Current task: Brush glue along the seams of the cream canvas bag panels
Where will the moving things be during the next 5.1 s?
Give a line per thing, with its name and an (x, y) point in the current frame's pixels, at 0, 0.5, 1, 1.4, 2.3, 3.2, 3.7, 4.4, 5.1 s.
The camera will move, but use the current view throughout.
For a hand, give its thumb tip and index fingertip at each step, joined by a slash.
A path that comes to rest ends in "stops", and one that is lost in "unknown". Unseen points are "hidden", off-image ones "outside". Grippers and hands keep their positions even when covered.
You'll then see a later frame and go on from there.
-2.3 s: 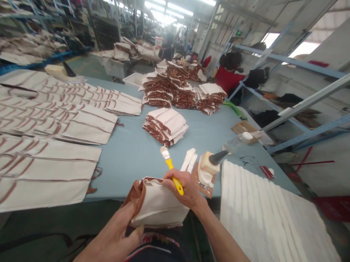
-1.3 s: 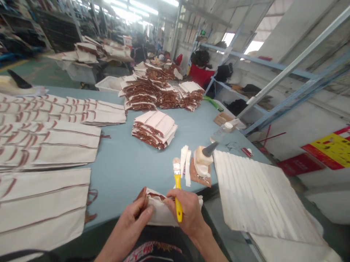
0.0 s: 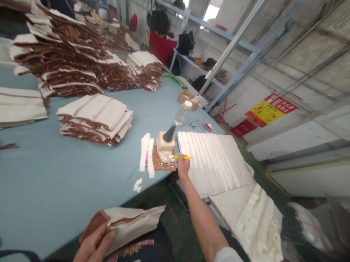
yellow-handled glue brush: (180, 157) (177, 156) (180, 159) (175, 166) (173, 168) (111, 234) (107, 223) (118, 197) (104, 200)
cream canvas bag panel with brown trim: (125, 229) (127, 215) (129, 215) (129, 219) (112, 213) (47, 243) (53, 236) (80, 226) (63, 239)
right hand: (179, 152)/(178, 156) (176, 152)/(175, 156) (180, 154)/(179, 158) (173, 166)/(171, 165) (175, 162)/(173, 166) (112, 209)/(120, 223) (107, 203)/(115, 217) (119, 178)/(126, 191) (113, 181)/(114, 194)

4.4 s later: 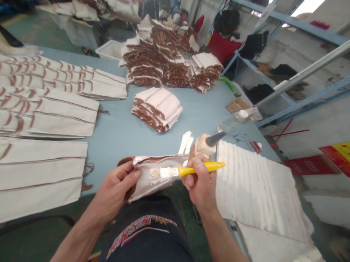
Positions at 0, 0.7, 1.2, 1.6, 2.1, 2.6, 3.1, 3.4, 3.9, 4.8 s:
yellow-handled glue brush: (187, 171) (184, 168) (198, 169) (192, 196) (182, 200) (195, 219) (179, 200) (197, 173) (206, 185) (199, 195)
cream canvas bag panel with brown trim: (153, 178) (154, 181) (163, 186) (158, 190) (156, 198) (157, 196) (159, 194) (158, 188) (155, 180) (145, 177)
left hand: (144, 172)/(147, 170) (153, 174)/(153, 169) (159, 186)/(157, 174) (154, 184)/(152, 175) (153, 192)/(149, 178) (153, 192)/(146, 178) (157, 197)/(153, 176) (155, 191)/(148, 175) (149, 189)/(145, 179) (144, 194)/(151, 201)
right hand: (194, 157)/(191, 169) (196, 157)/(187, 167) (213, 165)/(200, 170) (204, 199)/(193, 195) (178, 211)/(175, 203) (189, 235)/(187, 224) (175, 205)/(172, 201) (211, 178)/(196, 176) (222, 180)/(207, 184) (188, 184)/(190, 198)

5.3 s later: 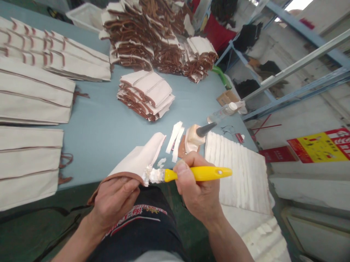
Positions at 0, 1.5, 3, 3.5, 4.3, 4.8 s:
yellow-handled glue brush: (185, 174) (175, 141) (174, 189) (179, 171) (183, 172) (178, 191)
cream canvas bag panel with brown trim: (133, 164) (145, 174) (144, 167) (140, 180) (145, 188) (146, 200)
left hand: (133, 182)/(140, 187) (135, 160)/(138, 159) (135, 182)/(140, 192) (137, 176)/(144, 180) (146, 182)/(147, 168) (156, 193)/(150, 177)
right hand: (174, 163)/(179, 180) (170, 136)/(162, 135) (175, 184)/(163, 185) (182, 168)/(171, 172) (176, 175)/(169, 170) (170, 199)/(163, 193)

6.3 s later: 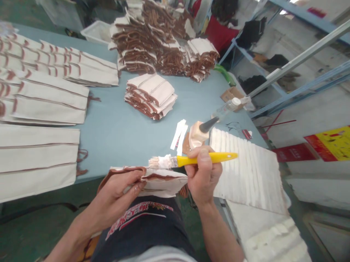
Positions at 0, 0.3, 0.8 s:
yellow-handled glue brush: (191, 160) (182, 170) (183, 154)
cream canvas bag panel with brown trim: (153, 182) (144, 174) (148, 171)
left hand: (144, 182)/(148, 184) (141, 181)/(144, 189) (141, 177)/(148, 177)
right hand: (202, 148)/(187, 160) (188, 154)/(177, 168) (188, 141)/(182, 155)

